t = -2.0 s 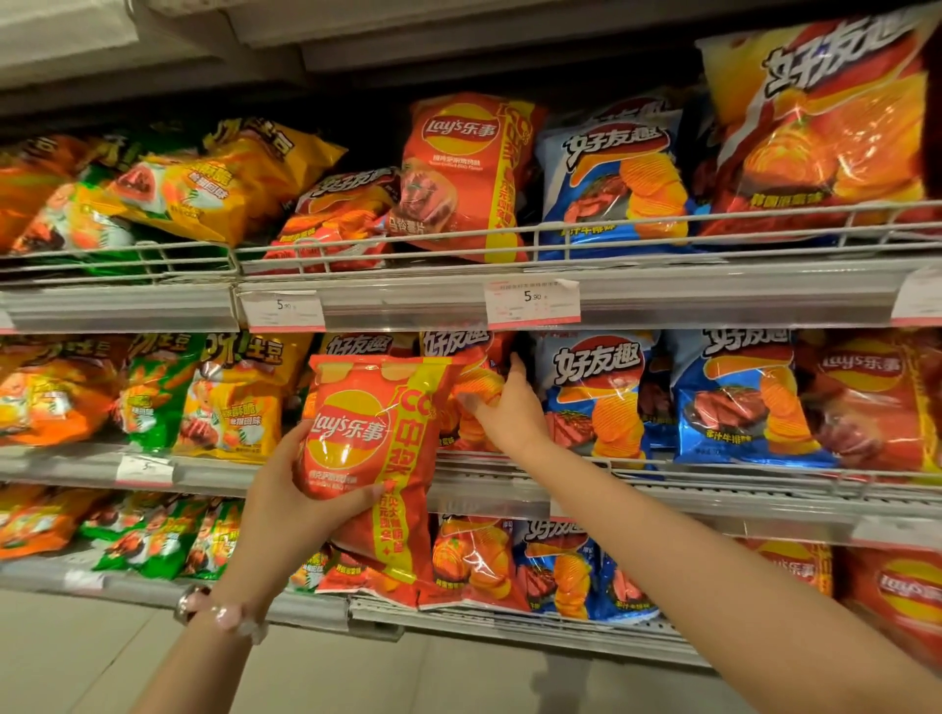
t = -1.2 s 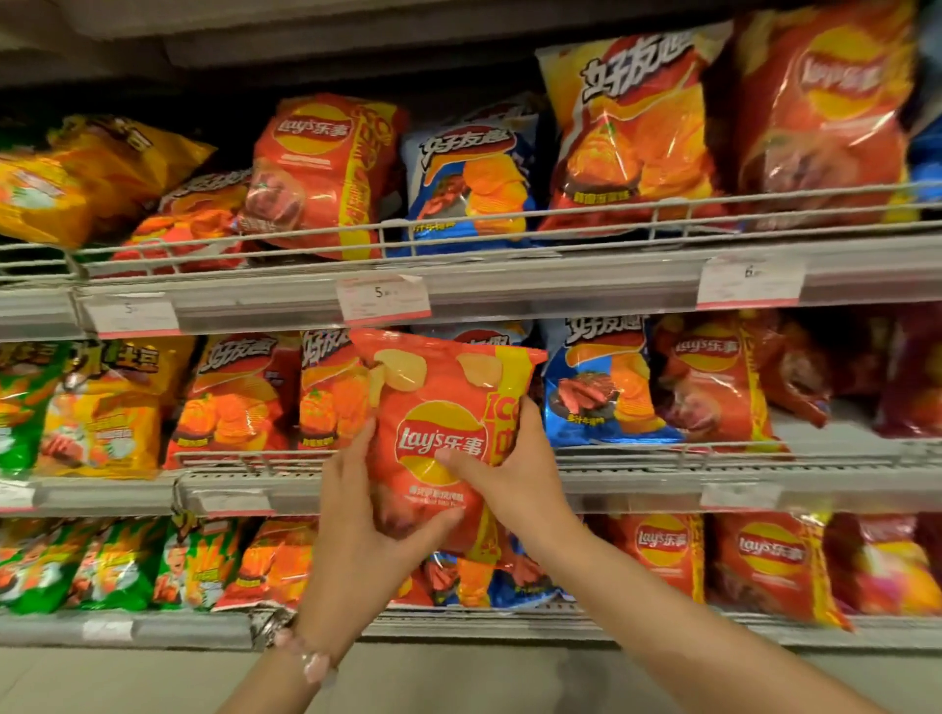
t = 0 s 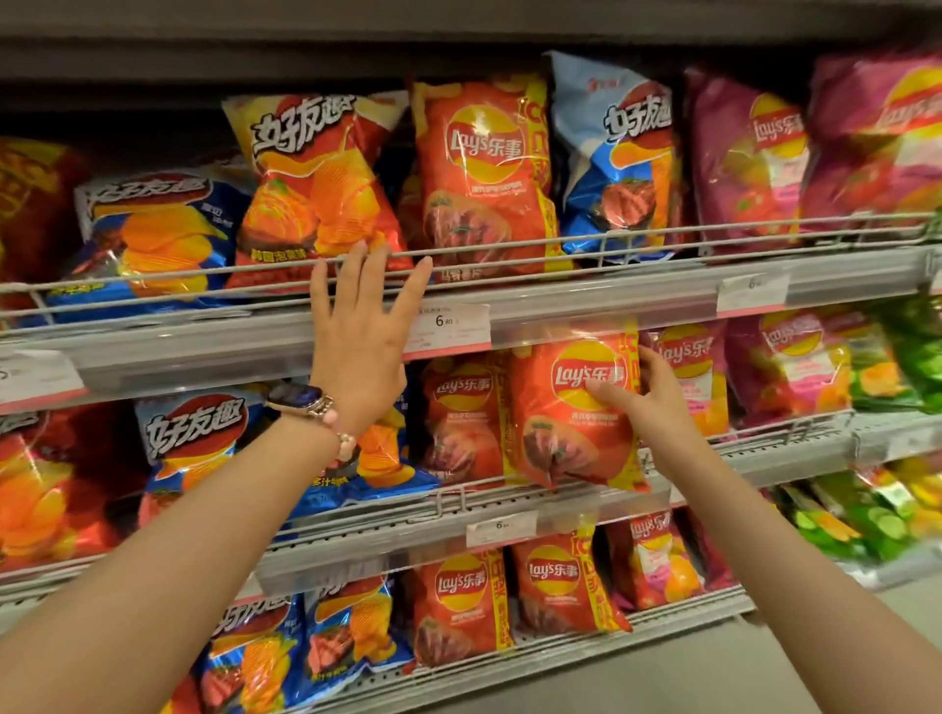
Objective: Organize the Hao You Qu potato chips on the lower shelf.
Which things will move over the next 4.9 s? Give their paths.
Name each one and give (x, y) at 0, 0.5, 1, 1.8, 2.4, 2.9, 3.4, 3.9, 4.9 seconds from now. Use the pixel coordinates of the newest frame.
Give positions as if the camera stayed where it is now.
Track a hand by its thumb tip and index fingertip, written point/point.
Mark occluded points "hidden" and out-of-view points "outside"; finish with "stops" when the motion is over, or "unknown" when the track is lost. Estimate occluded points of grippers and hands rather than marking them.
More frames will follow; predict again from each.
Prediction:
red Lay's chip bag: (574, 412) (563, 400) (562, 402) (559, 388) (559, 388) (559, 388) hidden hidden hidden
blue Hao You Qu chip bag: (618, 162) (618, 162) (618, 162) (620, 174) (625, 213) (673, 151) (460, 170) (163, 213) (340, 171)
left hand: (376, 353)/(414, 258) (376, 359)/(413, 259) (377, 355)/(415, 253) (388, 260)/(410, 284) (384, 261)/(410, 281) (408, 312)/(402, 276) (472, 92)/(402, 137) (90, 168)/(163, 196) (254, 233)/(240, 209)
right hand: (585, 380)/(623, 345) (576, 370)/(602, 345) (583, 378)/(602, 361) (589, 154)/(661, 96) (601, 200)/(653, 144) (630, 131)/(697, 93) (415, 162)/(496, 156) (116, 132)/(280, 185) (306, 139)/(386, 194)

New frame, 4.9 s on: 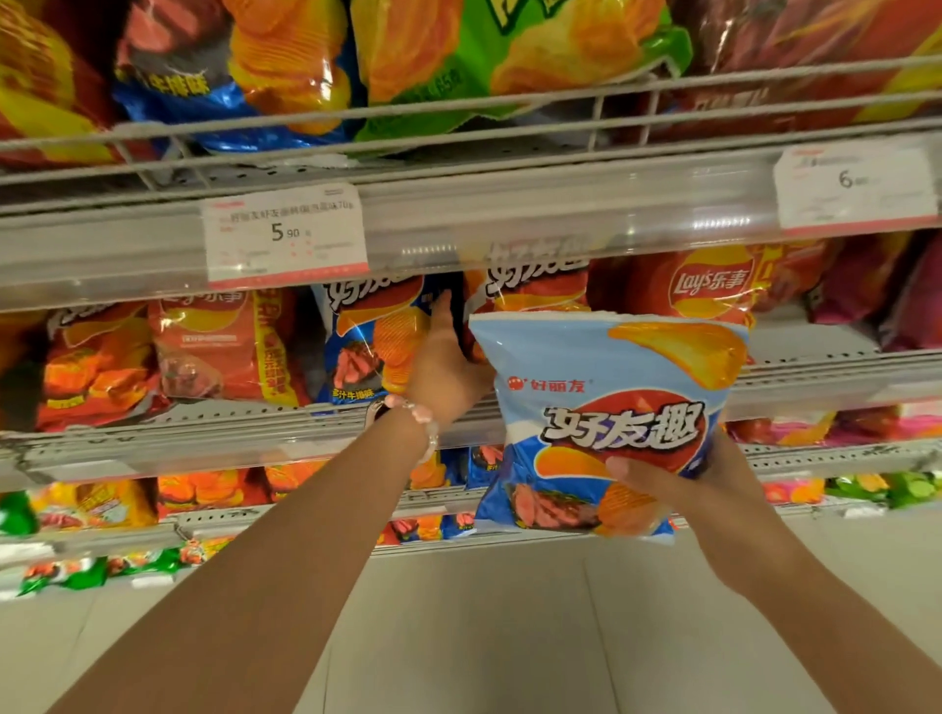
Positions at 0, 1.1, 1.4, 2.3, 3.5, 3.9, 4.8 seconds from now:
blue Hao You Qu chip bag: (606, 423) (603, 373) (542, 336) (517, 319) (525, 321) stops
orange-red Hao You Qu chip bag: (527, 287) (326, 393) (258, 409) (246, 436) (347, 388) (353, 382) (225, 348)
red Lay's chip bag: (224, 346) (224, 346) (224, 346) (224, 346) (224, 346) (200, 349) outside
left hand: (480, 355)/(452, 300) (309, 424)/(285, 366) (246, 458)/(225, 385) (231, 499)/(216, 433) (233, 393)/(139, 326) (231, 383)/(150, 315) (4, 518)/outside
right hand: (615, 477)/(624, 398) (605, 369)/(638, 323) (544, 312)/(578, 281) (502, 357)/(571, 287) (334, 433)/(391, 350) (338, 420)/(399, 340) (227, 354)/(290, 283)

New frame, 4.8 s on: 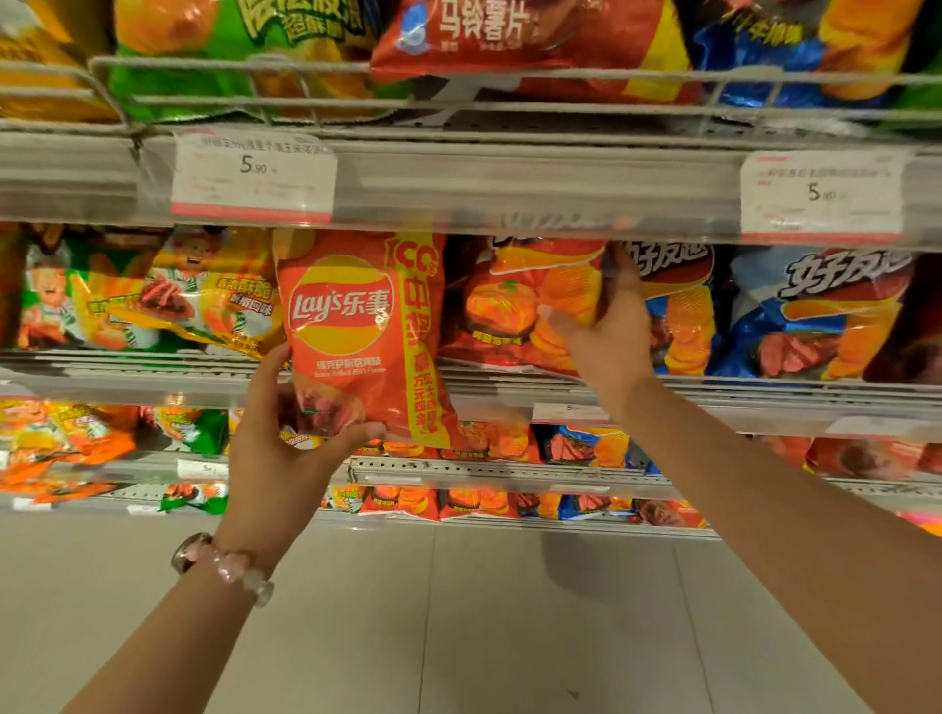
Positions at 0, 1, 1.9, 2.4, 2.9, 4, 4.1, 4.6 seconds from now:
orange-red Hao You Qu chip bag: (530, 302) hidden (521, 329) stops
red Lay's chip bag: (361, 339) (551, 351) outside outside outside outside outside outside
left hand: (382, 433)/(303, 338) (540, 463)/(470, 359) (890, 410)/(861, 348) (930, 422)/outside (897, 407)/outside (906, 404)/outside outside outside
right hand: (539, 307)/(602, 246) (510, 395)/(584, 287) outside outside outside outside outside outside

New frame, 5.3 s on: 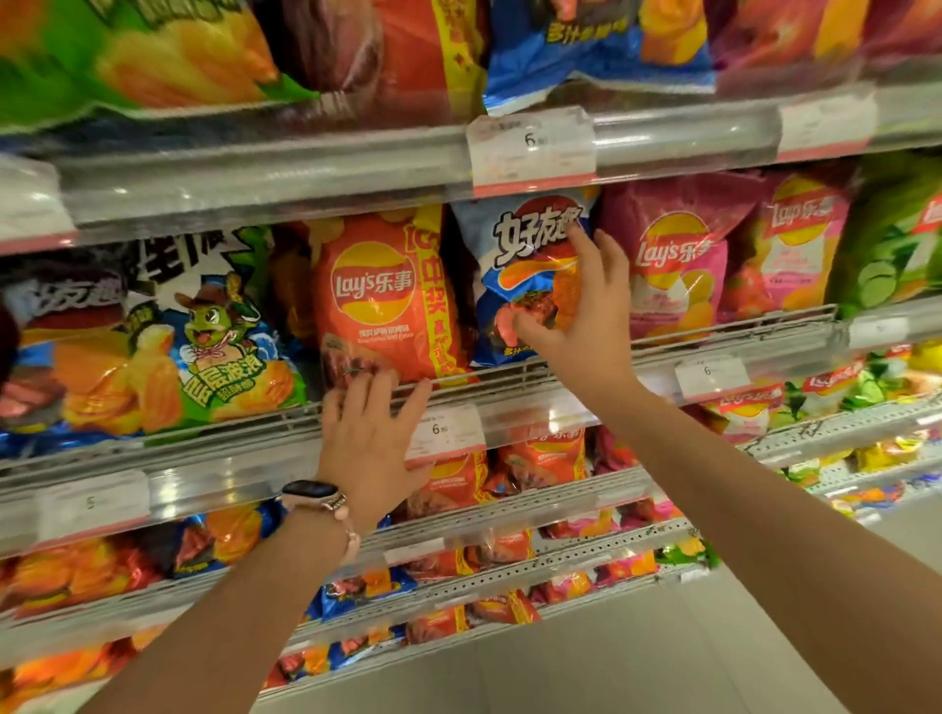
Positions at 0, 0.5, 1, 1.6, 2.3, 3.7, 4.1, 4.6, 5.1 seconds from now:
blue Hao You Qu chip bag: (527, 275) (525, 284) (517, 283) (485, 307) (383, 330) (216, 335) (213, 339) (193, 344) (193, 344)
green and white corn chip bag: (213, 331) (213, 331) (213, 331) (213, 331) (252, 344) outside outside outside (2, 415)
left hand: (419, 478)/(408, 391) (428, 451)/(423, 363) (422, 458)/(423, 369) (260, 412)/(229, 363) (236, 367)/(136, 292) outside outside outside outside
right hand: (513, 312)/(566, 227) (502, 323)/(575, 226) (491, 310)/(577, 216) (435, 347)/(542, 255) (317, 371)/(431, 280) (135, 360)/(283, 292) (149, 380)/(276, 308) outside/(30, 363) outside/(74, 363)

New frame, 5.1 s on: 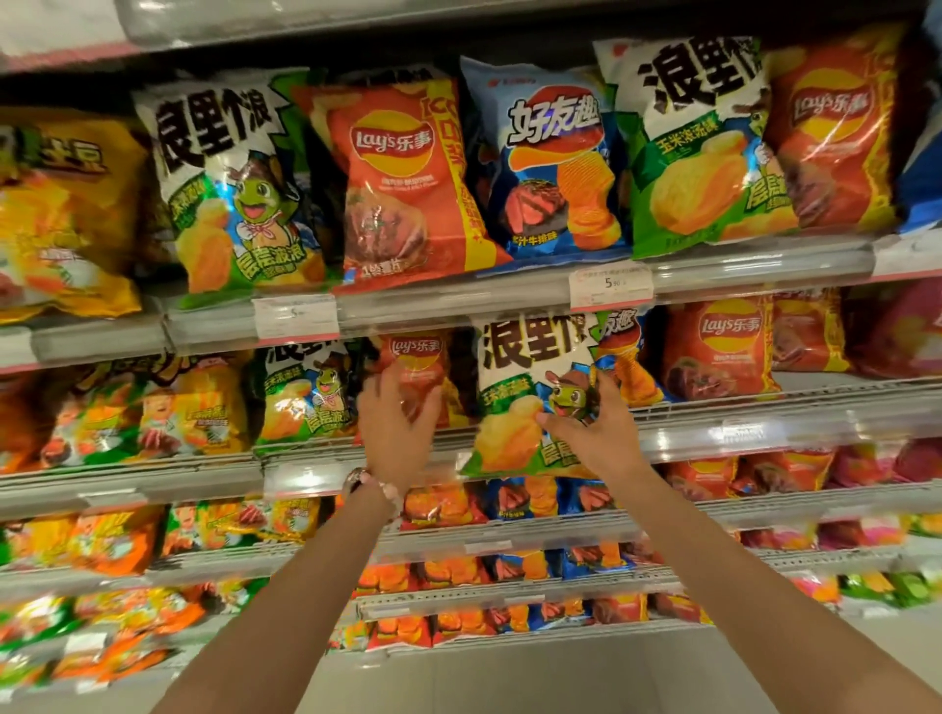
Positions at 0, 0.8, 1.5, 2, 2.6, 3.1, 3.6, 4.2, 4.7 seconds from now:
green and white corn chip bag: (537, 393) (531, 387) (413, 382) stops
red Lay's chip bag: (412, 380) (412, 384) (295, 428) (294, 435) (386, 416) (562, 407) (786, 381) (870, 330) (845, 340)
left hand: (445, 388)/(406, 358) (420, 413)/(380, 358) (308, 495)/(262, 419) (303, 509)/(255, 429) (402, 489)/(345, 403) (572, 504)/(525, 410) (687, 437)/(668, 369) (633, 419)/(650, 364) (637, 418)/(647, 366)
right hand: (534, 410)/(579, 367) (533, 398)/(576, 358) (414, 375)/(450, 352) (412, 382)/(447, 362) (391, 427)/(451, 372) (547, 431)/(613, 361) (789, 395)/(839, 334) (876, 324)/(923, 282) (851, 329)/(877, 292)

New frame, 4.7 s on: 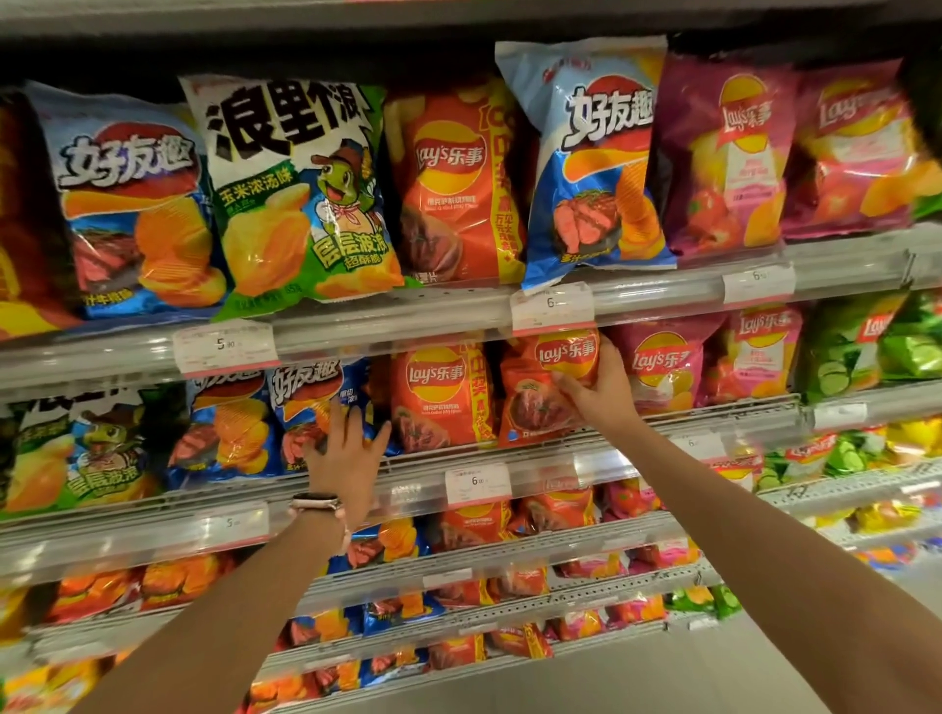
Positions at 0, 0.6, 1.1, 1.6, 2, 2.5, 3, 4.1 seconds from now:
left hand: (367, 472)/(381, 415) (376, 487)/(382, 419) (379, 492)/(382, 420) (363, 492)/(376, 426) (370, 466)/(373, 415) (326, 344)/(258, 252) (335, 358)/(317, 217) (276, 305)/(279, 227)
right hand: (552, 375)/(581, 337) (557, 376)/(586, 346) (560, 378)/(603, 351) (554, 384)/(600, 345) (550, 377)/(584, 341) (463, 309)/(461, 264) (420, 261)/(440, 160) (429, 264)/(433, 169)

